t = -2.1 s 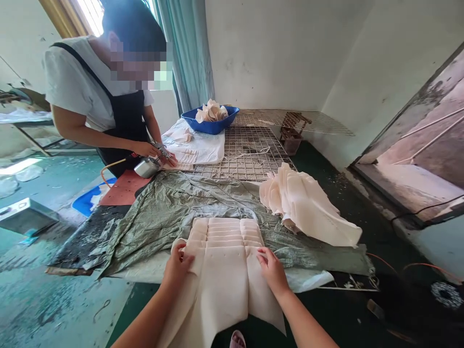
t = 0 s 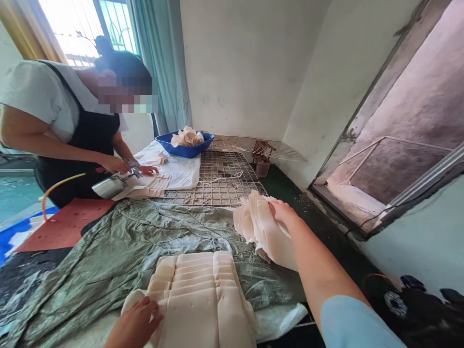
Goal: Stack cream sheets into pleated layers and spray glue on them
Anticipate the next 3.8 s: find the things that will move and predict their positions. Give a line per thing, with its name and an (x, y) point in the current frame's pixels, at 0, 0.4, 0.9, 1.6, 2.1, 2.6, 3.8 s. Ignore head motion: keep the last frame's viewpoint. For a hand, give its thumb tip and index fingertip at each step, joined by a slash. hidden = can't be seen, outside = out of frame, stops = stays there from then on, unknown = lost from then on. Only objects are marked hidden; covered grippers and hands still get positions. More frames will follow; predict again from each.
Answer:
cream fabric sheet: (281, 239) (294, 239) (344, 265) (204, 298) outside stops
left hand: (159, 310)/(159, 315) (157, 321)/(159, 321) (197, 328)/(197, 268) (144, 280)/(154, 267) outside/(151, 334) (146, 341)/(156, 327) outside/(176, 331)
right hand: (275, 212)/(269, 205) (284, 215)/(282, 215) (320, 265)/(301, 257) (289, 277)/(290, 280) (238, 319)/(236, 310) (240, 321)/(235, 311) outside/(212, 318)

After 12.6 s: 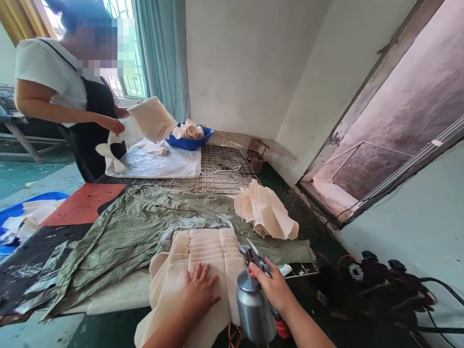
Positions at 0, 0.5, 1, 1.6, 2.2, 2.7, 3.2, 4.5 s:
metal glue spray gun: (255, 293) (243, 270) (225, 269) (202, 268) (250, 284) (211, 279) (235, 286) (213, 282)
left hand: (216, 297)/(217, 276) (215, 297)/(216, 276) (216, 301)/(216, 279) (205, 302)/(211, 283) (210, 305)/(213, 278) (207, 300)/(211, 279) (203, 304)/(209, 280) (192, 316)/(197, 287)
right hand: (248, 263)/(247, 263) (235, 237)/(235, 240) unknown

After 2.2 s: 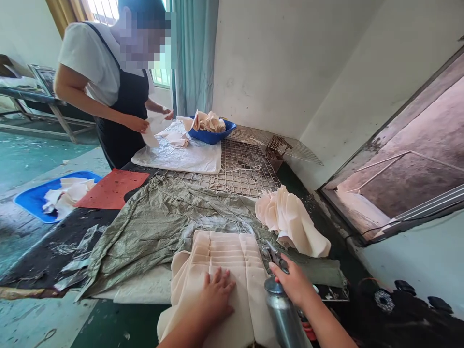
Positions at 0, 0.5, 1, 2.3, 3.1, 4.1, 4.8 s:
metal glue spray gun: (283, 304) (245, 295) (268, 306) (246, 298) (297, 325) (240, 303) (238, 309)
left hand: (232, 312)/(234, 282) (230, 307)/(232, 283) (226, 310)/(231, 285) (216, 323)/(219, 291) (217, 315)/(219, 287) (188, 307)/(199, 300) (191, 307)/(199, 317)
right hand: (268, 262)/(268, 254) (233, 276)/(226, 259) (257, 276)/(252, 261) (240, 295)/(232, 274) (284, 294)/(277, 279) (234, 293)/(219, 267) (226, 293)/(213, 278)

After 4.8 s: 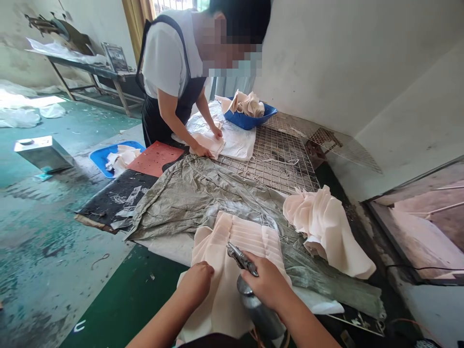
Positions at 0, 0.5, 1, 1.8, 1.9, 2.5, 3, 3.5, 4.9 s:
metal glue spray gun: (254, 290) (259, 291) (251, 277) (283, 280) (270, 272) (284, 272) (321, 305) (346, 345) (322, 312)
left hand: (208, 272)/(213, 282) (207, 270)/(213, 279) (207, 270)/(213, 279) (209, 264)/(214, 274) (209, 265)/(214, 275) (208, 265)/(215, 269) (210, 261)/(212, 258) (208, 268)/(208, 260) (204, 268)/(207, 257)
right hand: (244, 272)/(232, 255) (254, 275)/(243, 257) (246, 260)/(236, 240) (277, 256)/(268, 243) (265, 250)/(256, 236) (280, 245)/(274, 239) (311, 275)/(301, 260) (336, 319)/(317, 291) (311, 283)/(297, 261)

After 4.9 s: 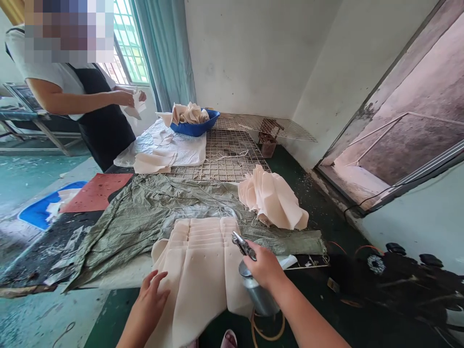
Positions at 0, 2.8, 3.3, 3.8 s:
metal glue spray gun: (254, 276) hidden (58, 209) (49, 207)

